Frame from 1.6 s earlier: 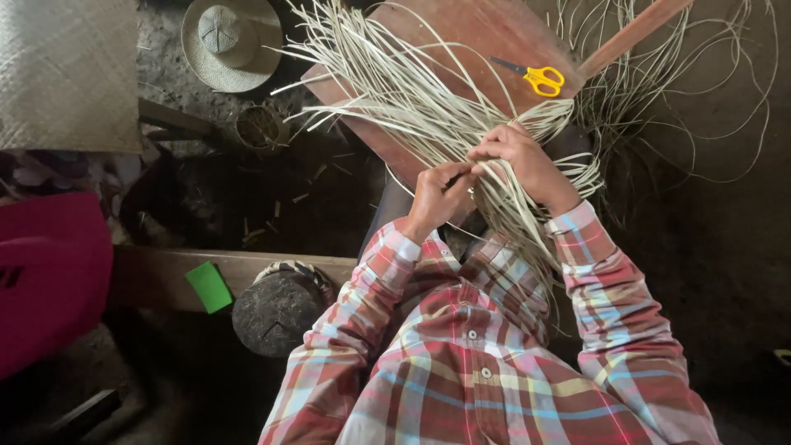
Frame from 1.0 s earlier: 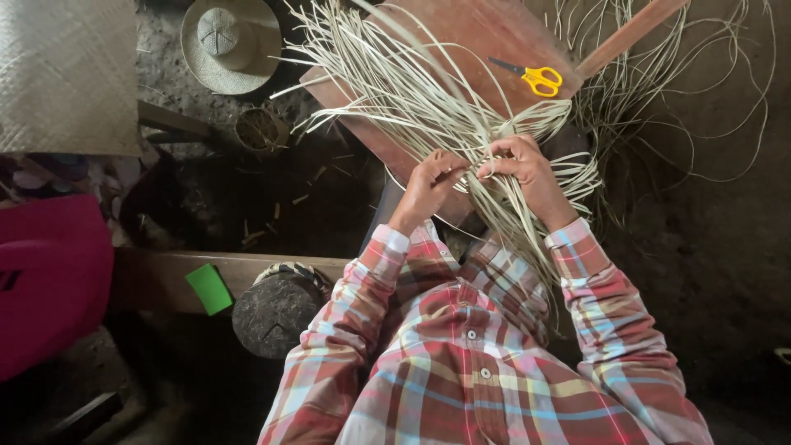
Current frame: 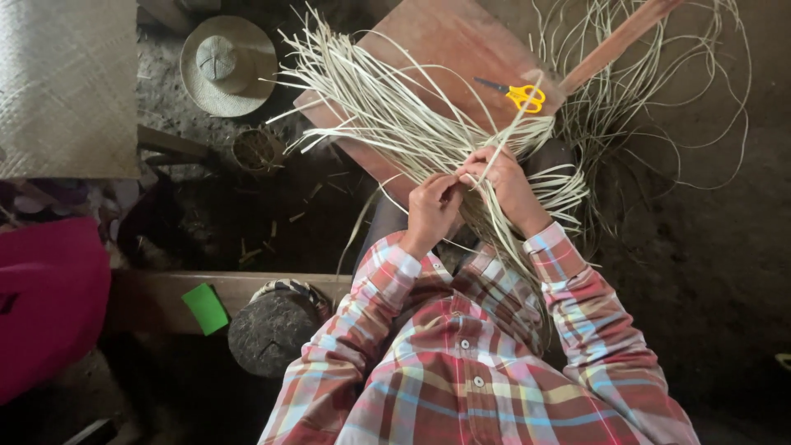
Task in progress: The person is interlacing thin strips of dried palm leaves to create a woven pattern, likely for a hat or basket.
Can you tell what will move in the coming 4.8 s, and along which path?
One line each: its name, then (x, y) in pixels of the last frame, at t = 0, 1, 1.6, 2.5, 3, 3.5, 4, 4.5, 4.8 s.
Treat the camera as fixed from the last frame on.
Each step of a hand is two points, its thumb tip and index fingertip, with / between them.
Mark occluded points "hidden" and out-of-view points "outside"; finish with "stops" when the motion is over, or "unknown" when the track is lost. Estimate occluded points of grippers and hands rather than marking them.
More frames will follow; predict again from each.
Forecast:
left hand: (459, 189)/(459, 179) (463, 186)/(464, 184) (459, 182)/(464, 187) (458, 174)/(463, 187) (463, 183)/(462, 183) (452, 179)/(455, 182) (468, 185)/(461, 186) (473, 186)/(477, 181) (464, 197)/(470, 180)
right hand: (459, 175)/(459, 173) (465, 177)/(458, 167) (465, 186)/(462, 180) (467, 186)/(466, 182) (462, 173)/(457, 165) (467, 180)/(463, 180) (469, 178)/(461, 165) (476, 176)/(466, 175) (470, 182)/(464, 163)

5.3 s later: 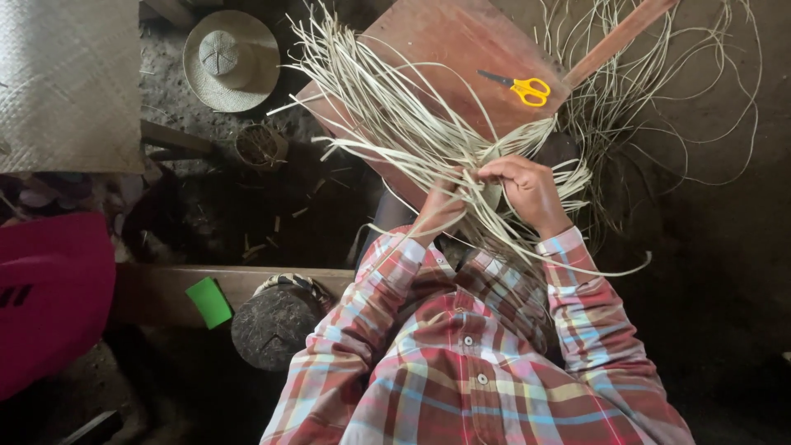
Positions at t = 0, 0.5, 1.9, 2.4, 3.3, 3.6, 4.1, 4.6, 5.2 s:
partly woven palm piece with long loose strips: (483, 184) (480, 183) (475, 170) (474, 185) (476, 177) (478, 178) (470, 174) (478, 165) (477, 175)
left hand: (473, 184)/(483, 177) (486, 192)/(486, 174) (433, 140)/(441, 135) (345, 94)/(340, 110) (479, 166)/(471, 158) (480, 158)/(472, 155) (423, 163)/(433, 166) (453, 174)/(444, 187) (452, 182)/(454, 174)
right hand: (495, 169)/(479, 173) (475, 172)/(477, 163) (483, 227)/(491, 228) (576, 302)/(556, 301) (475, 159)/(468, 151) (476, 155)/(481, 155) (476, 163)/(472, 153) (502, 201)/(493, 196) (481, 175)/(470, 162)

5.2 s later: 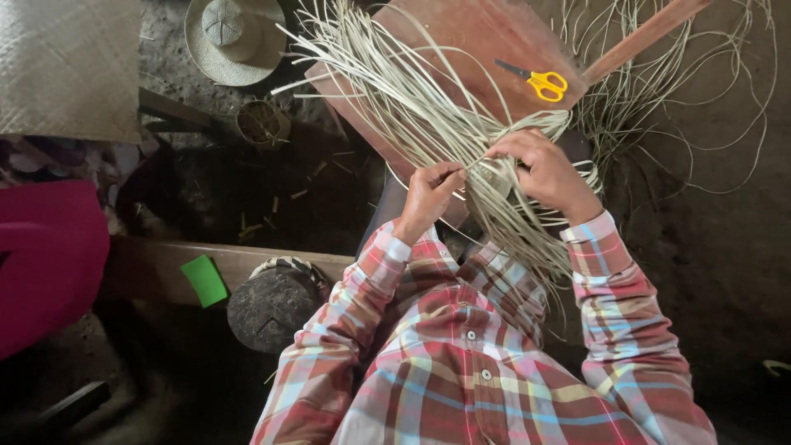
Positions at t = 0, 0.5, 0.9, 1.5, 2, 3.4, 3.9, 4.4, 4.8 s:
left hand: (466, 175)/(469, 167) (475, 180)/(479, 174) (475, 181)/(479, 171) (447, 174)/(460, 170) (469, 179)/(472, 172) (475, 175)/(483, 175) (475, 170)/(477, 177) (467, 163)/(477, 172) (475, 170)/(475, 169)
right hand: (498, 170)/(488, 155) (494, 163)/(474, 168) (473, 172)/(477, 162) (475, 182)/(477, 172) (482, 165)/(478, 164) (475, 162)/(473, 155) (476, 169)/(474, 163) (476, 170)/(477, 163) (481, 155)/(472, 159)

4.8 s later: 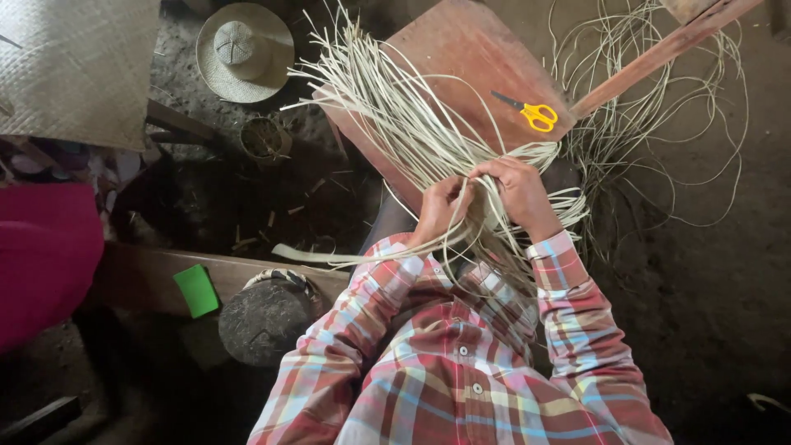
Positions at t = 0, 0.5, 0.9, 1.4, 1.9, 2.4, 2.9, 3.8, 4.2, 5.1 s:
partly woven palm piece with long loose strips: (483, 193) (482, 194) (484, 191) (485, 192) (484, 188) (484, 191) (487, 190) (481, 189) (484, 187) (503, 164)
left hand: (472, 189)/(472, 188) (466, 184)/(468, 187) (474, 189)/(474, 189) (469, 185)/(477, 186) (478, 196)/(476, 189) (479, 194)/(481, 190) (482, 193)/(478, 194) (462, 173)/(469, 155) (409, 118)/(415, 115) (479, 159)/(483, 163)
right hand: (478, 174)/(470, 177) (483, 184)/(478, 183) (479, 179)/(471, 167) (484, 186)/(483, 186) (480, 178)/(474, 170) (493, 183)/(486, 185) (489, 179)/(493, 174) (481, 208)/(489, 199) (522, 256)/(517, 247) (467, 226)/(528, 171)

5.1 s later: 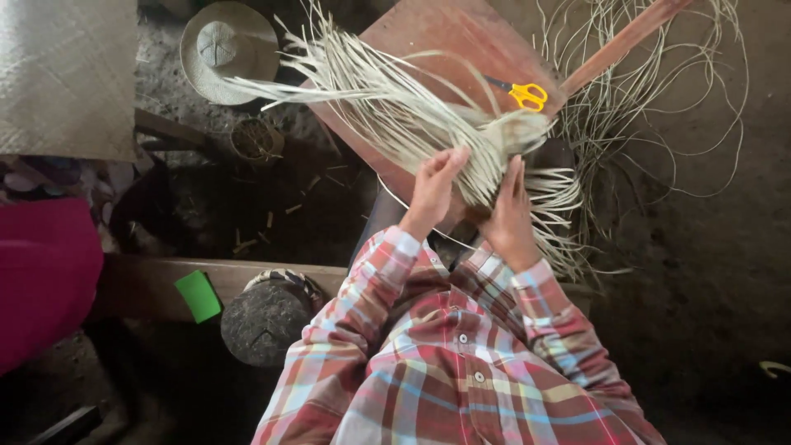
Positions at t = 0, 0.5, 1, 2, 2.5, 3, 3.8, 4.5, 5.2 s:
partly woven palm piece with long loose strips: (491, 151) (482, 157) (481, 161) (483, 169) (484, 175) (481, 177) (485, 169) (485, 162) (483, 158)
left hand: (466, 147)/(470, 152) (454, 149)/(457, 152) (471, 170)/(466, 168) (476, 176)/(477, 170) (483, 171)/(474, 163) (486, 163)/(482, 162) (484, 138)/(481, 152) (449, 186)/(440, 186) (454, 180)/(452, 175)
right hand: (458, 217)/(517, 157) (462, 209)/(496, 175) (470, 202)/(479, 179) (481, 75)/(534, 10) (476, 161)/(474, 149) (479, 161)/(478, 156) (504, 153)/(503, 156) (473, 191)/(481, 203) (502, 169)/(498, 175)

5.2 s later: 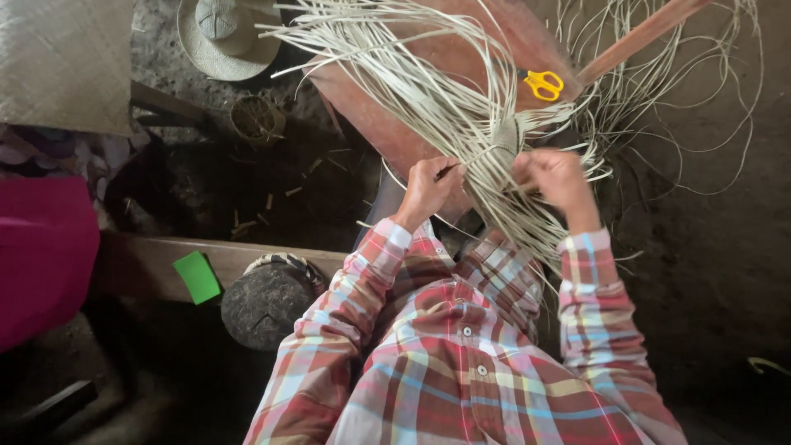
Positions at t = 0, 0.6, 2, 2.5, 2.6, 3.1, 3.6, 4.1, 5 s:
left hand: (466, 169)/(464, 164) (471, 165)/(471, 157) (471, 164)/(476, 156) (453, 170)/(461, 163) (458, 167)/(464, 161) (476, 168)/(480, 160) (480, 155)/(485, 157) (479, 159)/(485, 161) (475, 162)/(482, 151)
right hand: (518, 159)/(513, 166) (489, 153)/(482, 147) (479, 174)/(484, 164) (482, 174)/(484, 160) (481, 170)/(485, 160) (478, 154)/(479, 148) (490, 165)/(479, 163) (478, 153)/(476, 146) (479, 152)/(476, 136)

